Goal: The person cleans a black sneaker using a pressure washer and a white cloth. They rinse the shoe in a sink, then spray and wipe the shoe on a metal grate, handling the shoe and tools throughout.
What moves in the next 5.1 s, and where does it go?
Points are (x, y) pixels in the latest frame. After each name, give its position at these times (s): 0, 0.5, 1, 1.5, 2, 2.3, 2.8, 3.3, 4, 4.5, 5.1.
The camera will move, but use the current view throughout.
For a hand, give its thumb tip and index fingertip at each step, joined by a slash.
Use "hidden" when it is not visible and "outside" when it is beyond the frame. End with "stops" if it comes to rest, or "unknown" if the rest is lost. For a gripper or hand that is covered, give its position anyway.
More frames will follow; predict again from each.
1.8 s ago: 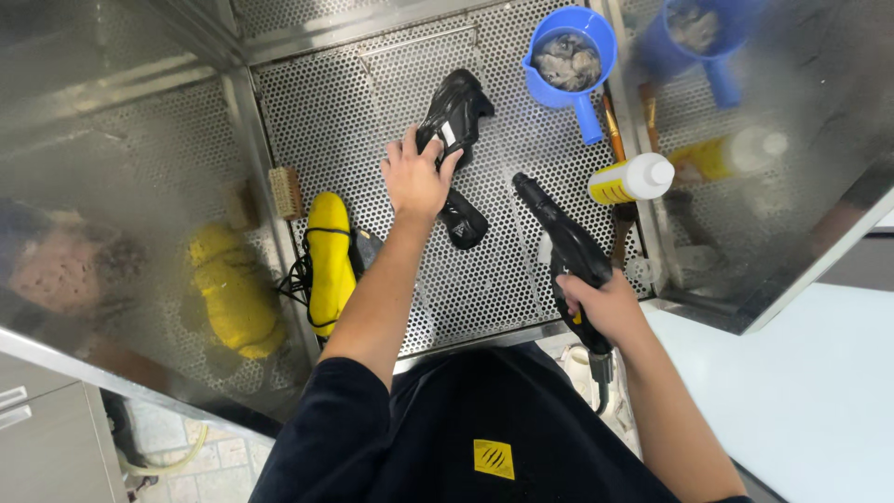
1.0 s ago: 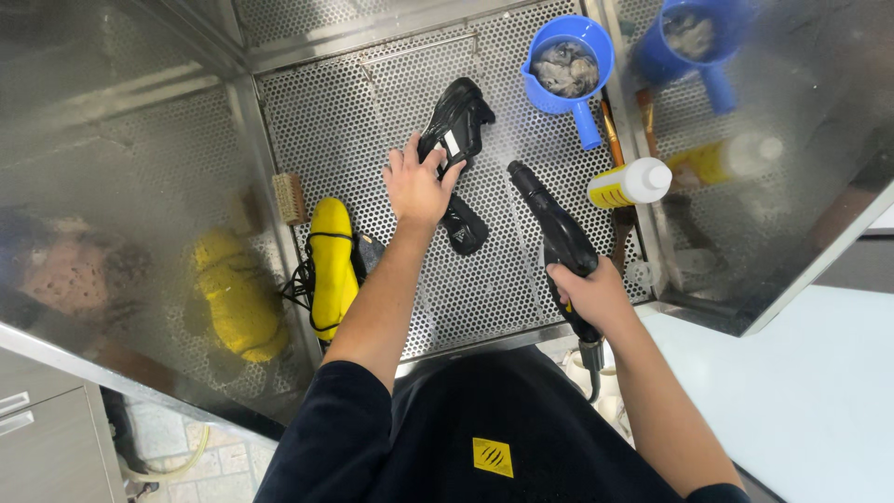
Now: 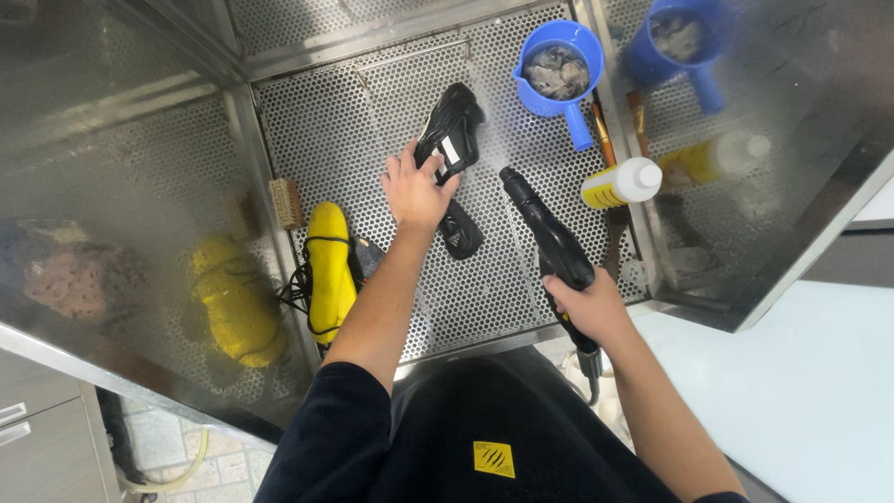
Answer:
black sneaker with white stripes: (447, 140) (445, 139) (445, 141) (447, 143) (452, 144) (450, 166) (448, 194) (449, 183) (433, 180) (430, 174) (438, 174)
black pressure washer gun: (560, 250) (558, 246) (557, 246) (555, 249) (548, 257) (567, 256) (577, 256) (565, 253) (527, 235) (506, 215) (506, 207)
left hand: (455, 181)/(440, 161) (454, 182)/(439, 162) (453, 183)/(438, 162) (454, 185)/(440, 163) (453, 176)/(437, 161) (436, 159)/(430, 161) (427, 171)/(427, 171) (461, 202)/(446, 176) (420, 132)/(400, 123) (460, 185)/(434, 176) (455, 214)/(456, 150)
right hand: (547, 280)/(554, 291) (543, 275)/(551, 285) (543, 272)/(550, 281) (543, 272)/(550, 284) (535, 278)/(543, 288) (552, 289)/(555, 292) (564, 291)/(568, 291) (554, 287)/(556, 287) (523, 270)/(531, 271) (509, 246)/(519, 251) (507, 235)/(513, 237)

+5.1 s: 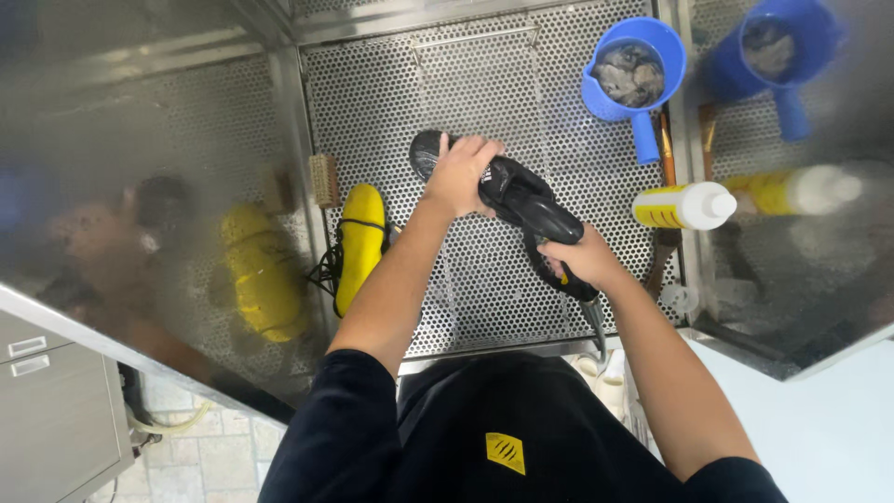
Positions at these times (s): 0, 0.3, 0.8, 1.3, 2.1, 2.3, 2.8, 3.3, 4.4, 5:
black sneaker with white stripes: (478, 173) (478, 174) (470, 172) (473, 172) (474, 173) (478, 173) (465, 186) (471, 169) (484, 188) (482, 181)
black pressure washer gun: (545, 219) (542, 218) (539, 214) (543, 215) (544, 212) (547, 217) (632, 277) (616, 268) (588, 292) (580, 292)
left hand: (489, 218)/(502, 150) (487, 217)/(499, 157) (480, 211)/(491, 150) (482, 210)/(493, 147) (485, 211)/(496, 149) (488, 211)/(498, 148) (484, 148)/(466, 151) (465, 152)/(445, 156) (477, 171)/(469, 169) (459, 147)/(469, 151)
right hand: (541, 249)/(547, 252) (537, 248)/(543, 251) (532, 243)/(538, 248) (533, 241)/(539, 243) (536, 241)/(544, 244) (539, 246)/(542, 244) (610, 314)/(611, 305) (590, 314)/(593, 288) (571, 329)/(574, 328) (564, 325)/(570, 334)

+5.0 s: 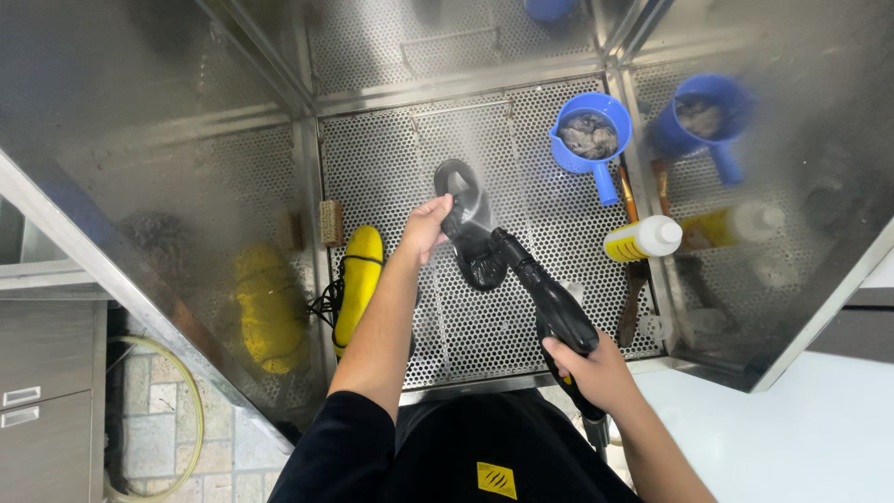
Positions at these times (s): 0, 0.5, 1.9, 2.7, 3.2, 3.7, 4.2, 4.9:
black sneaker with white stripes: (469, 226) (470, 225) (469, 225) (470, 229) (465, 223) (460, 226) (414, 260) (428, 238)
black pressure washer gun: (559, 310) (549, 308) (542, 306) (593, 312) (581, 324) (597, 301) (579, 237) (585, 237)
left hand: (448, 198)/(457, 201) (447, 198)/(457, 200) (442, 201)/(453, 198) (441, 206)/(454, 209) (464, 230)/(459, 215) (464, 231)/(452, 226) (389, 269)/(392, 255) (412, 240)/(406, 236)
right hand: (547, 341)/(553, 351) (537, 339)/(544, 348) (531, 337)/(538, 348) (578, 344)/(580, 338) (567, 357)/(568, 355) (590, 326)/(594, 318) (583, 249)/(610, 223) (482, 305)/(471, 287)

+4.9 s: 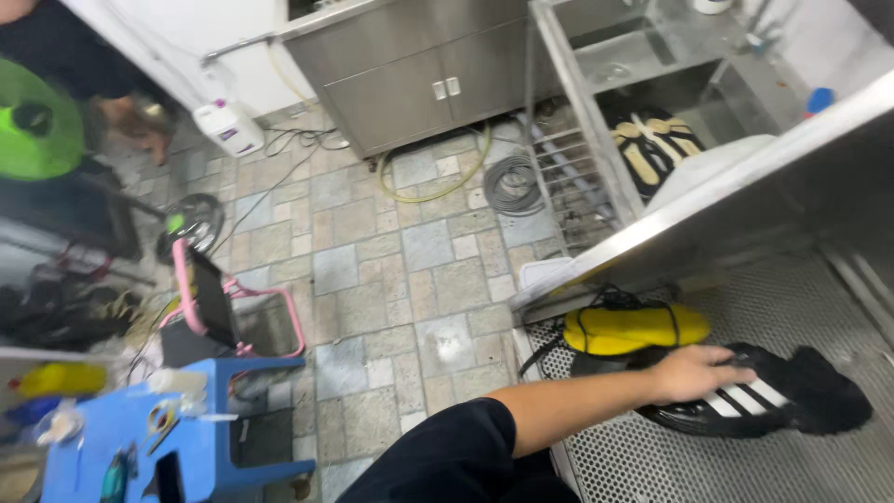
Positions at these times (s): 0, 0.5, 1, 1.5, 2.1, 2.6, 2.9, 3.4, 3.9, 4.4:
black sneaker with white stripes: (754, 394) (760, 447) (747, 467) (746, 456) (733, 471) (735, 479) (738, 482) outside outside outside
white sponge pad: outside outside outside (829, 482) (831, 501) (799, 487) (798, 487) outside outside outside
left hand: (750, 377)/(737, 366) (735, 437)/(750, 442) (744, 435)/(742, 441) (750, 444)/(746, 451) (752, 454)/(744, 456) (757, 463)/(745, 465) (756, 464)/(746, 464) (858, 462)/(873, 472) outside outside
right hand: (680, 472)/(699, 455) outside outside (761, 479)/(790, 472) (757, 485)/(779, 481) (736, 478)/(751, 476) (748, 482)/(761, 482) outside outside outside

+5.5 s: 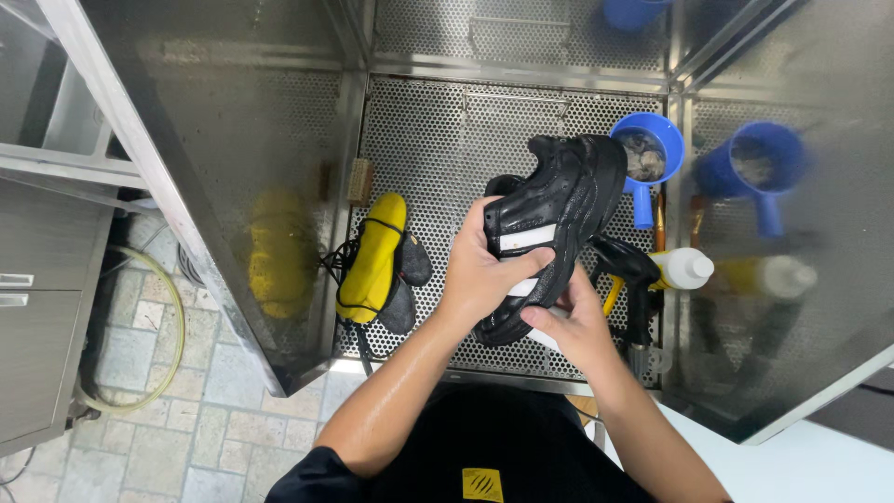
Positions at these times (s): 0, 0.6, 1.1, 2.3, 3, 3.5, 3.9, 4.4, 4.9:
black sneaker with white stripes: (548, 231) (556, 228) (517, 220) (495, 248) stops
white sponge pad: (545, 337) (557, 324) hidden (546, 276) (511, 247) (520, 246) (502, 255) (501, 256) (535, 254)
left hand: (549, 256)/(523, 208) (547, 247)/(534, 208) (522, 218)/(515, 179) (480, 233)/(486, 230) (489, 234)/(498, 236) stops
right hand: (526, 313)/(542, 256) (531, 312)/(554, 248) (506, 252)/(511, 219) (550, 273)/(553, 265) (501, 260)/(512, 247) (506, 255)/(517, 245) (492, 267)/(501, 254) (495, 267)/(504, 256) (514, 268)/(521, 256)

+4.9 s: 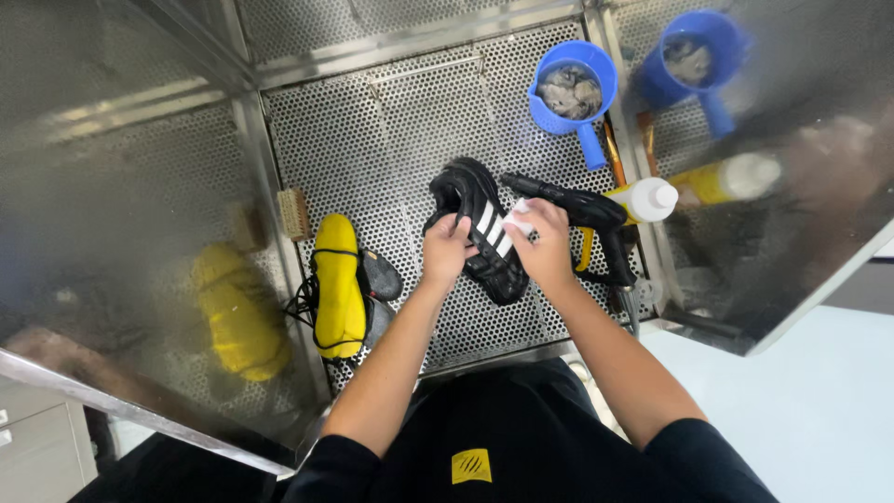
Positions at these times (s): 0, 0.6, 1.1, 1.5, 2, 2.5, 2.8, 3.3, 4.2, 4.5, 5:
black sneaker with white stripes: (478, 229) (541, 217) (550, 213) (555, 210) (541, 189) (474, 202) (493, 200) (496, 198) (434, 186) (449, 195) (445, 198)
black pressure washer gun: (588, 210) (588, 210) (588, 210) (588, 210) (588, 210) (588, 210) (588, 210) (689, 209) (611, 373) (562, 389) (561, 385)
white sponge pad: (520, 218) (616, 242) (617, 240) (584, 265) (629, 247) (696, 292) (719, 244) (704, 256) (669, 286) stops
left hand: (466, 220)/(476, 221) (507, 208)/(522, 199) (535, 219)/(542, 221) (534, 219)/(541, 224) (508, 193)/(517, 186) (478, 230)/(501, 213) (499, 213)/(498, 189) (503, 193)/(488, 176) (442, 205)/(437, 162) (461, 215)/(456, 173) (457, 217)/(454, 173)
right hand: (505, 239)/(507, 225) (600, 266)/(611, 232) (561, 266)/(586, 237) (549, 271)/(569, 249) (618, 255)/(624, 232) (671, 297)/(697, 289) (697, 251)/(717, 241) (656, 239)/(684, 218) (593, 361)/(586, 365) (562, 370)/(561, 373) (564, 362)/(562, 368)

